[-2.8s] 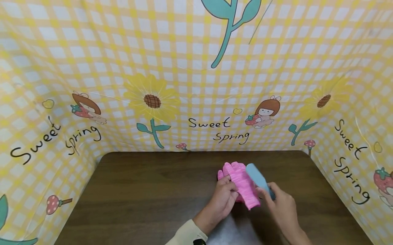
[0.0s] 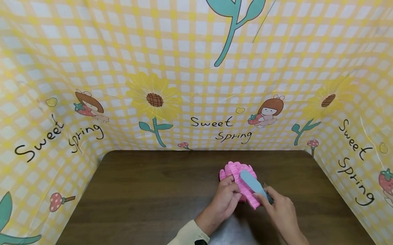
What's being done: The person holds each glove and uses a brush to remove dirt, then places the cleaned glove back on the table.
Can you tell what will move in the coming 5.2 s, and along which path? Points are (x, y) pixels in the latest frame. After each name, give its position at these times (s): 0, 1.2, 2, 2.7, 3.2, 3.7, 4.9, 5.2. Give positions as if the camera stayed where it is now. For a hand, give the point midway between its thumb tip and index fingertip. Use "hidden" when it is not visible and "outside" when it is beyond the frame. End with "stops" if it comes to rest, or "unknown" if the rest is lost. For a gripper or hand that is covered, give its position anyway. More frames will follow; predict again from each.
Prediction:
light blue brush: (255, 186) (254, 185) (266, 180) (259, 183) (265, 181) (255, 187) (254, 178) (252, 177)
right hand: (250, 194) (249, 192) (259, 187) (254, 190) (259, 188) (250, 194) (242, 191) (239, 192)

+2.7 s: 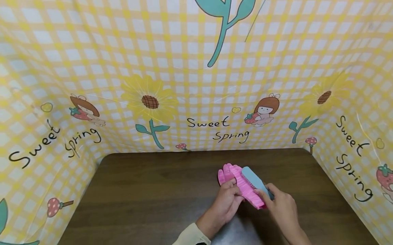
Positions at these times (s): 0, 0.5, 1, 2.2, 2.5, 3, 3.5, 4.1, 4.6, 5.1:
light blue brush: (257, 182) (263, 180) (253, 186) (252, 177) (250, 176) (249, 178) (249, 178) (265, 171) stops
left hand: (236, 182) (237, 184) (237, 184) (235, 184) (236, 183) (237, 186) (240, 188) (224, 177) (233, 183) (233, 184)
right hand: (252, 190) (257, 188) (248, 194) (240, 191) (237, 192) (239, 195) (238, 195) (244, 184) (243, 182) (248, 185)

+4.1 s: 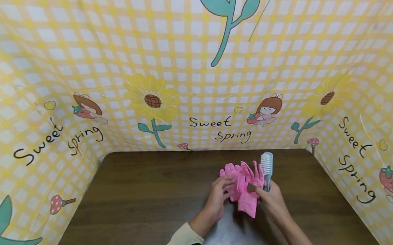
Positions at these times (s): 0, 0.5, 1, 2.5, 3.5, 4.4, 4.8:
light blue brush: (267, 171) (266, 171) (266, 172) (258, 191) (263, 187) (261, 189) (256, 185)
brown dry leaf piece: (251, 188) (248, 187) (248, 188) hidden hidden (342, 231) (342, 231)
left hand: (226, 177) (235, 182) (235, 183) (240, 179) (238, 181) stops
right hand: (246, 184) (245, 182) (249, 185) (255, 198) (259, 193) (256, 195) (252, 193)

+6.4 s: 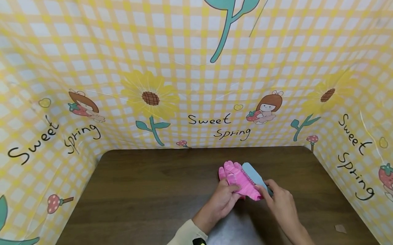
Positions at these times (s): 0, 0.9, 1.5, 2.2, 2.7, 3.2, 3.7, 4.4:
light blue brush: (256, 179) (265, 174) (254, 181) (258, 179) (255, 181) (252, 181) (257, 180) (260, 180)
right hand: (251, 186) (258, 181) (250, 188) (253, 185) (249, 188) (247, 188) (252, 187) (255, 186)

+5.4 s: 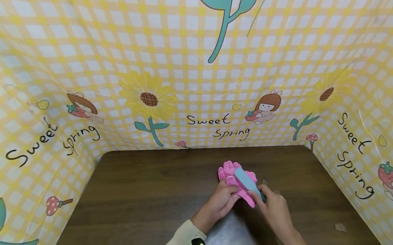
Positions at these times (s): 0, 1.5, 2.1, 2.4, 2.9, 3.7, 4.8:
pink knit glove: (242, 185) (242, 186) (245, 184) (246, 184) (246, 185) (203, 183) (198, 182)
light blue brush: (249, 184) (251, 181) (259, 177) (260, 178) (263, 176) (288, 179) (288, 180)
left hand: (234, 179) (233, 179) (234, 179) (234, 180) (235, 180) (197, 178) (172, 170)
right hand: (245, 191) (247, 190) (254, 185) (255, 185) (258, 184) (283, 184) (285, 188)

